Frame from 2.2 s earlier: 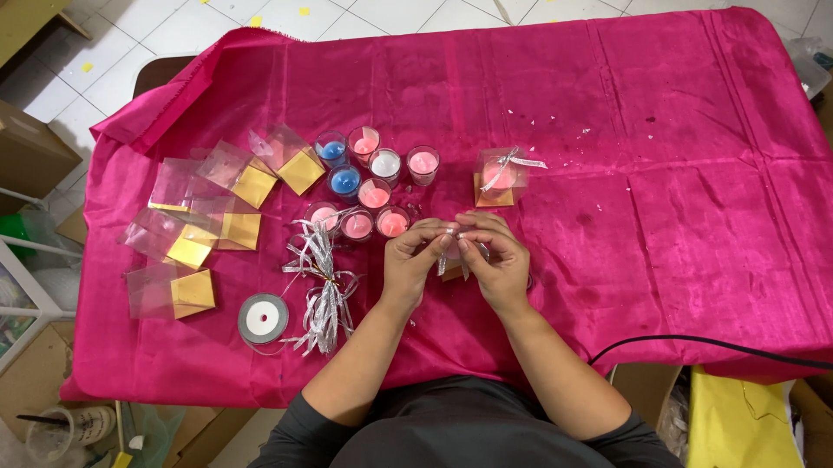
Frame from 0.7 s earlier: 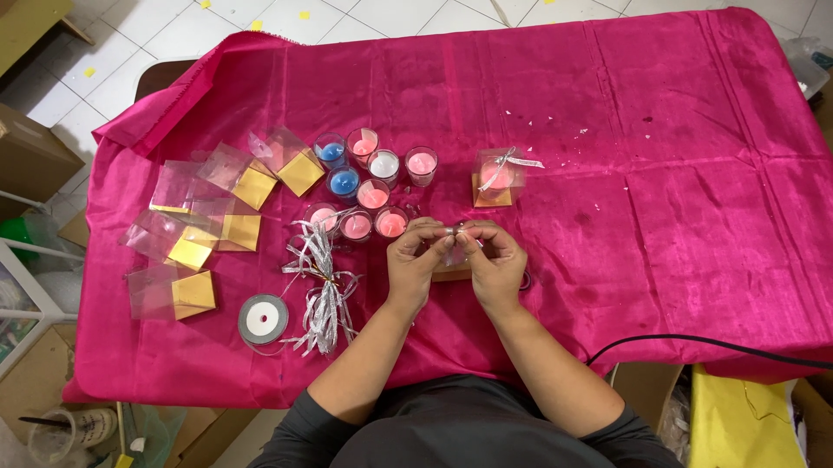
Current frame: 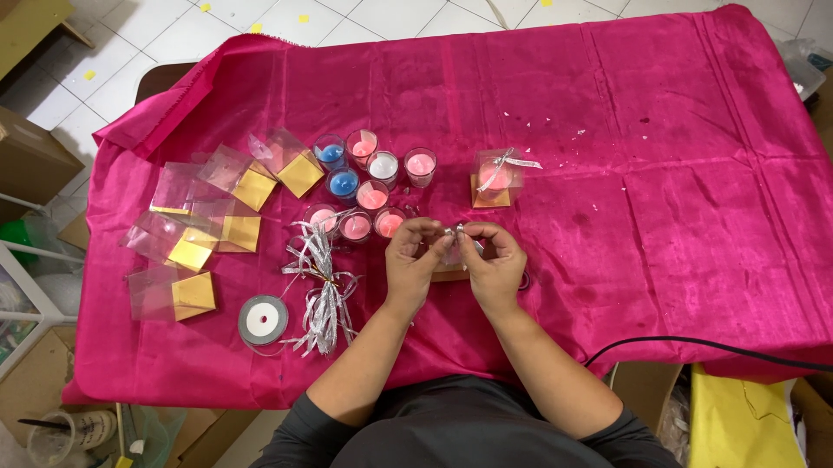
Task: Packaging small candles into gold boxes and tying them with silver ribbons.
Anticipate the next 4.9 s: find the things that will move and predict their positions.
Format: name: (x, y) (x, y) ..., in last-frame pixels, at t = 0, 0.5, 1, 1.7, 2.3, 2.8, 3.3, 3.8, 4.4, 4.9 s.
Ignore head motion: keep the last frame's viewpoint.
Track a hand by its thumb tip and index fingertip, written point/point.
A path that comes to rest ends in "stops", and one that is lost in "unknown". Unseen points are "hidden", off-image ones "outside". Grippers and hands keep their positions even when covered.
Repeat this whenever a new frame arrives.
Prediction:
left hand: (451, 239)/(438, 225) (452, 243)/(449, 221) (452, 247)/(450, 234) (452, 244)/(449, 234) (451, 239)/(451, 235) (448, 236)/(450, 231) (447, 232)/(448, 226) (445, 237)/(448, 237) (440, 243)/(440, 244) (433, 246)/(432, 249)
right hand: (459, 234)/(465, 229) (460, 239)/(458, 236) (455, 245)/(458, 241) (456, 246)/(455, 239) (460, 248)/(460, 250) (454, 245)/(457, 243) (452, 243)/(451, 238) (460, 240)/(459, 240) (466, 242)/(461, 243) (470, 242)/(468, 245)

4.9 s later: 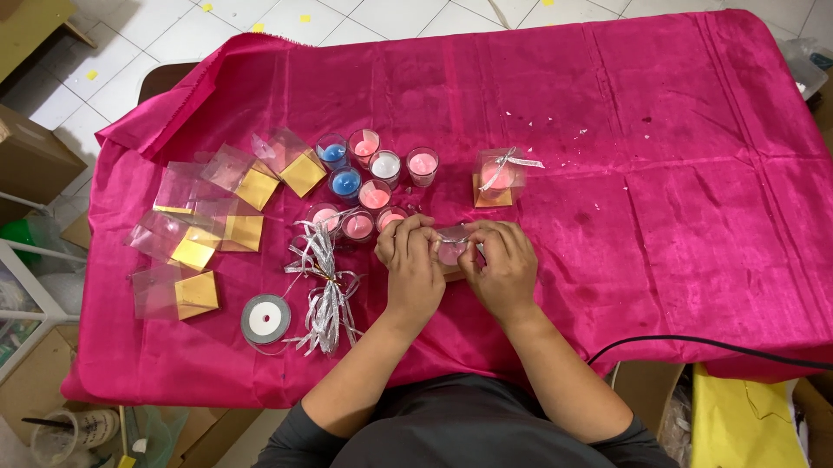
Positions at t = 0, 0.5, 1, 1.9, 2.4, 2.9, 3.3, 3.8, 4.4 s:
left hand: (436, 246)/(435, 249) (440, 244)/(446, 227) (447, 245)/(441, 238) (443, 254)/(441, 253) (445, 260)/(446, 259) (440, 257)/(437, 254) (440, 252)/(436, 251) stops
right hand: (472, 242)/(471, 244) (491, 234)/(478, 228) (465, 240)/(461, 233) (462, 268)/(456, 231) (462, 245)/(463, 241) (458, 249)/(457, 240) (464, 255)/(466, 247) (461, 258)/(459, 249) (458, 256)/(456, 247)

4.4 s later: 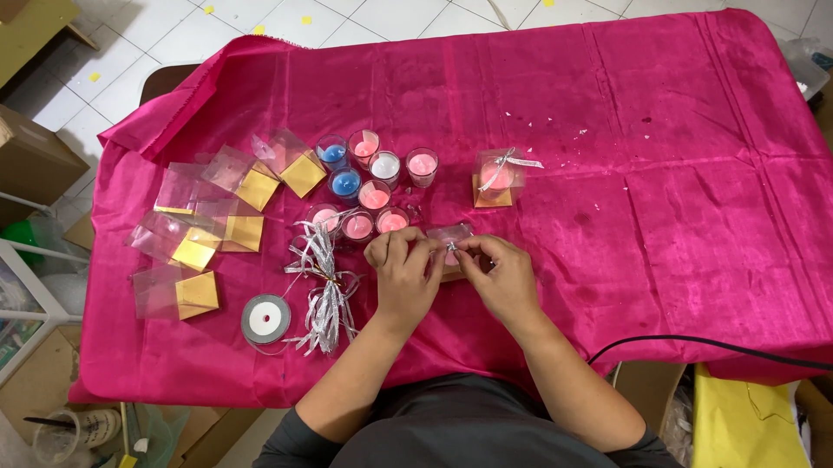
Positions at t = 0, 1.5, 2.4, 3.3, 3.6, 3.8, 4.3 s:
left hand: (441, 248)/(439, 247) (441, 246)/(445, 243) (451, 267)/(437, 257) (457, 269)/(454, 261) (447, 253)/(442, 247) (447, 251)/(438, 252) (446, 255)/(431, 255)
right hand: (458, 256)/(456, 247) (465, 246)/(465, 244) (464, 256)/(471, 247) (462, 254)/(465, 244) (462, 258)/(478, 241) stops

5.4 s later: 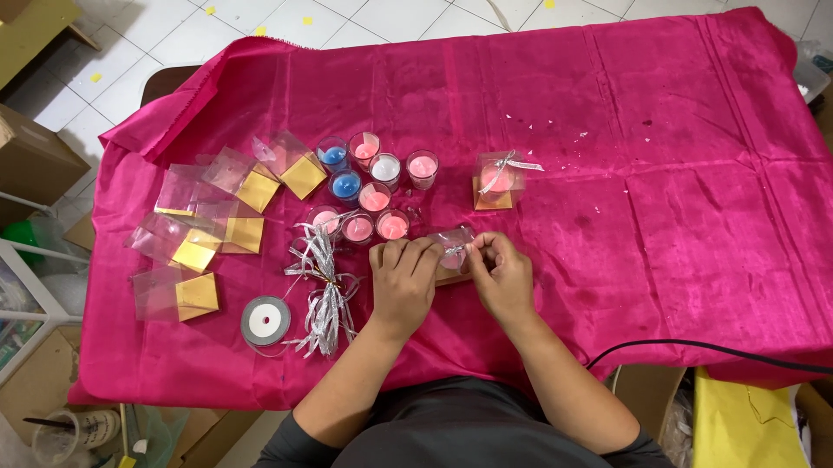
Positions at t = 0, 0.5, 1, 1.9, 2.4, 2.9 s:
clear candle box with gold base: (452, 256) (453, 257) (477, 227) (548, 179) (537, 175) (532, 176)
silver ribbon piece: (454, 250) (453, 249) (474, 213) (550, 165) (540, 159) (536, 158)
left hand: (434, 255)/(441, 250) (452, 292)/(434, 224) (478, 261)/(459, 197) (490, 212)/(492, 172) (479, 199)/(482, 176) (479, 191)/(477, 166)
right hand: (469, 247)/(470, 247) (499, 255)/(509, 223) (521, 217)/(538, 198) (546, 208)/(559, 155) (534, 202)/(551, 147) (528, 203)/(550, 153)

